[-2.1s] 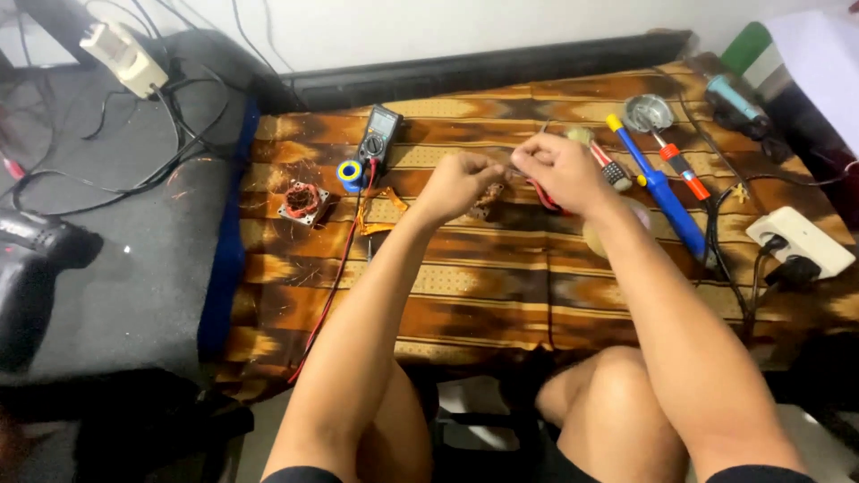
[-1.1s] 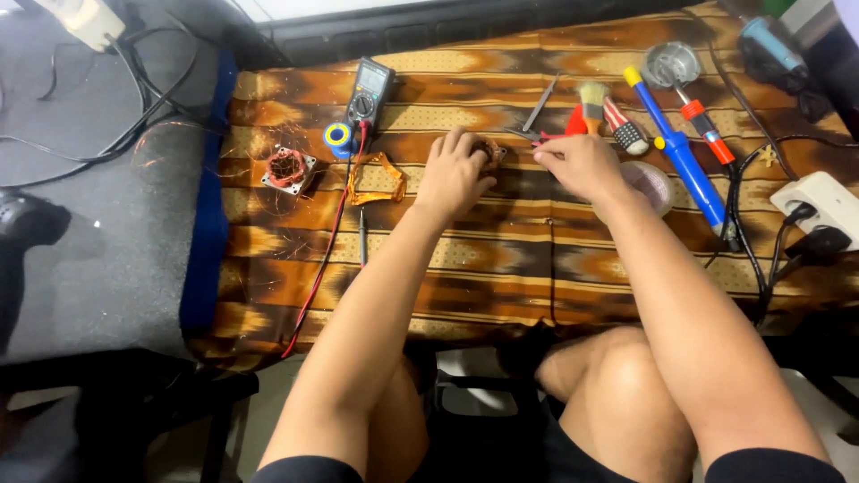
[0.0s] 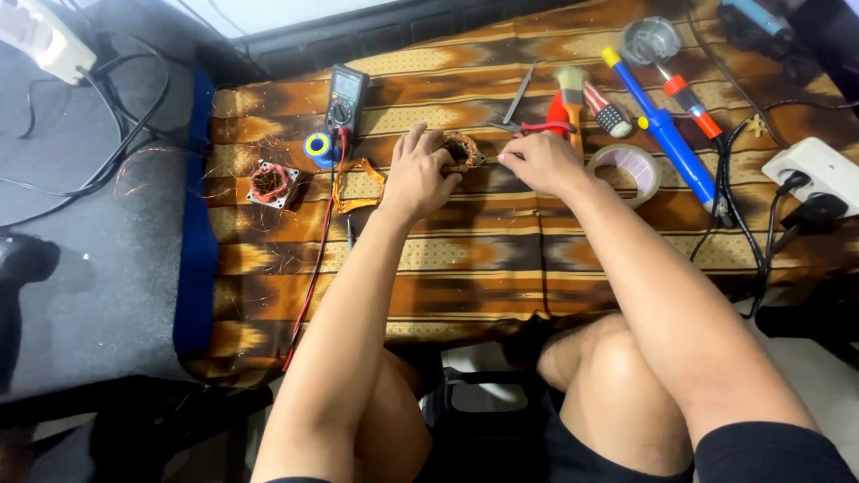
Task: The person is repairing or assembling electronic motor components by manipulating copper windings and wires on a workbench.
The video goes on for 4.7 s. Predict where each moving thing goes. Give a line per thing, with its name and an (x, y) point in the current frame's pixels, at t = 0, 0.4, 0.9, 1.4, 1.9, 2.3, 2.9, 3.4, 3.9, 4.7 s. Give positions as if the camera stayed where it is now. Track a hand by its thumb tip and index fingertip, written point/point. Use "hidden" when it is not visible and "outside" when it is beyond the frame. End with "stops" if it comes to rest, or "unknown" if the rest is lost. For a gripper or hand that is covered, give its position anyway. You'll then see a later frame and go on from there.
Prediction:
left hand: (460, 180)/(450, 165) (460, 179)/(449, 165) (463, 159)/(458, 160) (464, 143)/(459, 146) (453, 144)/(465, 144) (520, 128)/(518, 139) (476, 163)/(471, 135) (468, 183)/(470, 161) (483, 180)/(478, 140) (457, 93)/(477, 106)
right hand: (504, 158)/(504, 167) (502, 168)/(503, 178) (482, 166)/(489, 179) (499, 138)/(480, 124) (510, 122)/(497, 107) outside (505, 112)/(491, 123) (491, 163)/(509, 172) (477, 116)/(475, 118) (479, 140)/(495, 159)

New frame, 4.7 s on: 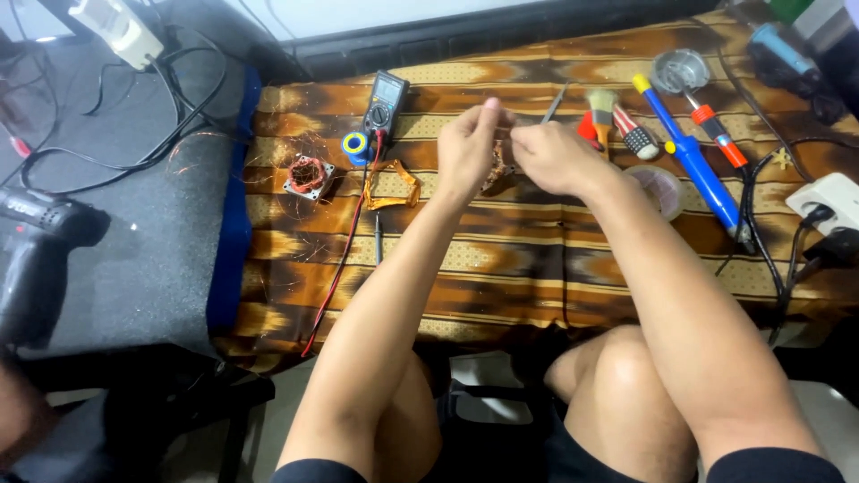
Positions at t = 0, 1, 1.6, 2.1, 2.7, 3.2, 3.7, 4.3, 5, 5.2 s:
thin copper wire strand: hidden (491, 138) (500, 136) (507, 135) (538, 164) (530, 163) (526, 160) (522, 165) (517, 170) (516, 172)
left hand: (496, 99)/(513, 113) (461, 98)/(483, 109) (504, 114)/(521, 123) (495, 117)/(509, 123) (482, 158)/(476, 156) (492, 164)/(486, 160) (490, 165)/(483, 162) (495, 167)/(491, 165) (491, 168)/(488, 167) (484, 159)/(483, 159)
right hand: (512, 145)/(525, 165) (505, 147)/(496, 150) (503, 165)/(499, 163) (523, 129)/(517, 128) (555, 163)/(551, 160) (546, 162)/(543, 162) (542, 155)/(535, 155) (519, 167)/(517, 169) (518, 169)/(516, 171) (526, 175)/(529, 176)

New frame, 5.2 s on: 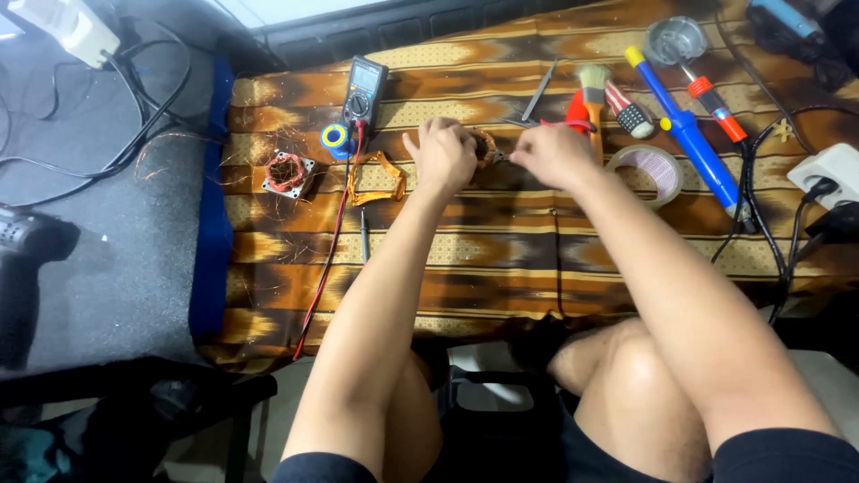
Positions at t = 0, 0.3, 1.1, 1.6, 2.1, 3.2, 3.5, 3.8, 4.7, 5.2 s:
thin copper wire strand: (505, 157) hidden hidden hidden hidden hidden hidden hidden (502, 114) (502, 121)
left hand: (471, 144)/(470, 144) (483, 125)/(479, 129) (496, 119)/(501, 128) (499, 149)/(505, 136) (501, 127)/(500, 123) (487, 165)/(494, 155) (505, 127)/(504, 135) (469, 113)/(473, 131) (475, 97)/(483, 102) (489, 101)/(496, 107)
right hand: (516, 159)/(519, 160) (538, 114)/(521, 121) (511, 136)/(487, 119) outside (505, 107)/(486, 90) (526, 86)/(537, 104) (503, 103)/(502, 112) (546, 98)/(541, 100) (533, 97)/(524, 97) (512, 110)/(508, 123)

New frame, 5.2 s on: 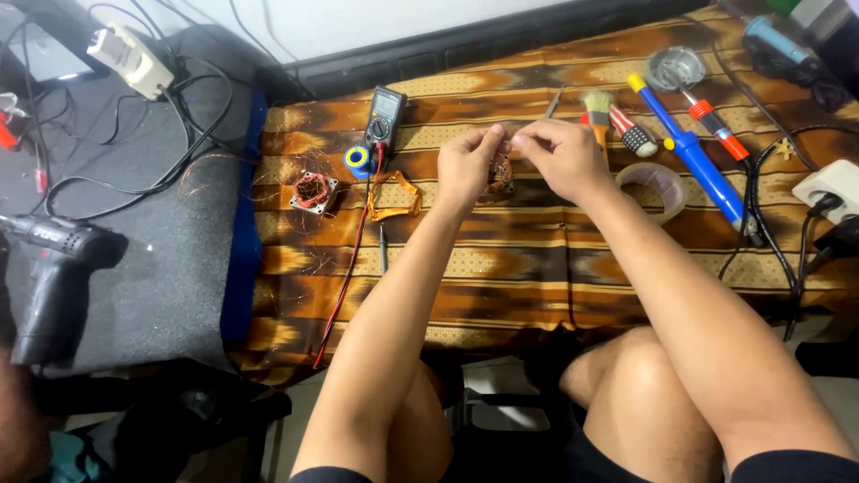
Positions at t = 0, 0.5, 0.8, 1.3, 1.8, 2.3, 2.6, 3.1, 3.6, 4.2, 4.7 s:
thin copper wire strand: (509, 142) (515, 145) (513, 151) (543, 179) (537, 187) (541, 188) (542, 191) (537, 189) (521, 184) (499, 151) hidden
left hand: (497, 125)/(504, 131) (501, 132)/(510, 143) (488, 136)/(495, 150) (477, 163)/(473, 160) (483, 167)/(479, 163) (484, 169)/(479, 164) (484, 168)/(479, 165) (485, 170)/(481, 166) (495, 177)/(495, 173) (505, 172)/(503, 168) (490, 182)/(497, 168)
right hand: (518, 132)/(514, 143) (529, 139)/(526, 150) (532, 151)/(534, 166) (566, 181)/(569, 189) (555, 194)/(559, 202) (562, 196)/(570, 202) (564, 200)/(573, 206) (553, 200)/(565, 205) (533, 186)/(537, 192) (511, 162)/(504, 151) (575, 145)/(565, 111)

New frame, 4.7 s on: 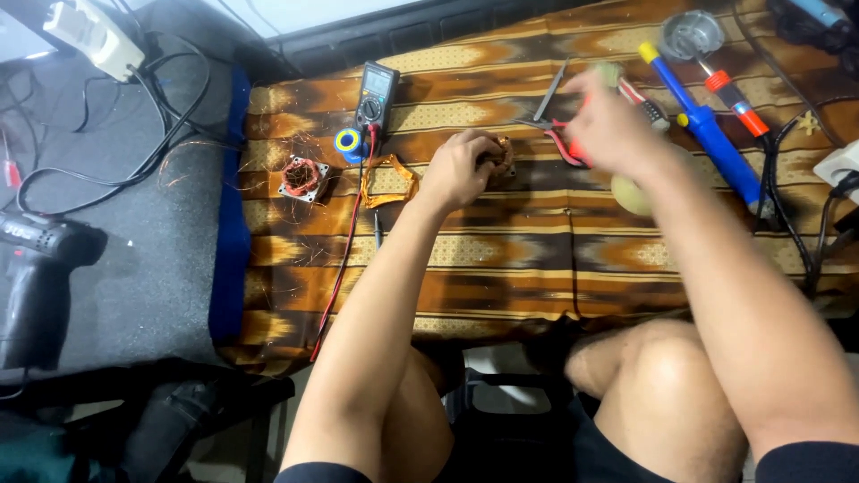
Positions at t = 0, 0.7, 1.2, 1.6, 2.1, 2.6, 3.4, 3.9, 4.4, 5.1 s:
thin copper wire strand: hidden hidden hidden hidden (543, 123) (526, 126) (548, 139) (537, 160) stops
left hand: (490, 167)/(497, 151) (504, 170)/(512, 144) (507, 176)/(510, 141) (504, 181)/(514, 148) (514, 123)/(513, 153) (527, 133)/(530, 125) (503, 177)/(501, 158) (483, 179)/(484, 169) stops
right hand: (582, 126)/(571, 88) (562, 99)/(539, 90) (541, 161)/(541, 167) (541, 136)/(537, 142) (578, 113)/(574, 110) (534, 113)/(527, 112) (578, 128)/(578, 125) (560, 160)/(559, 158) (568, 161)/(570, 162) (562, 164)/(564, 167)

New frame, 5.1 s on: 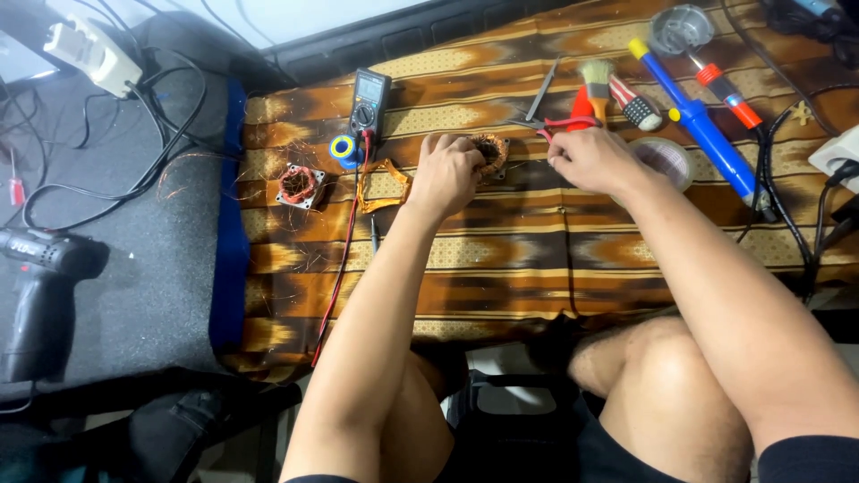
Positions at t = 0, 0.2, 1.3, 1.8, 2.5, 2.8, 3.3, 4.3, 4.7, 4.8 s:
thin copper wire strand: (530, 158) hidden hidden hidden hidden hidden hidden hidden (520, 112) (524, 99)
left hand: (479, 177)/(478, 167) (480, 156)/(483, 146) (489, 152)/(487, 149) (495, 142)/(494, 140) (476, 159)/(496, 141) (492, 166)/(496, 148) (499, 172)/(501, 161) (501, 133)/(500, 99) (513, 117)/(517, 120) (505, 109)/(512, 109)
right hand: (554, 159)/(556, 163) (543, 162)/(545, 167) (517, 157)/(517, 159) (507, 152)/(494, 135) (636, 70)/(639, 60) (515, 158)/(519, 151) (511, 140)/(517, 146) (528, 94)/(530, 98) (537, 93)/(529, 99) (553, 80)/(545, 86)

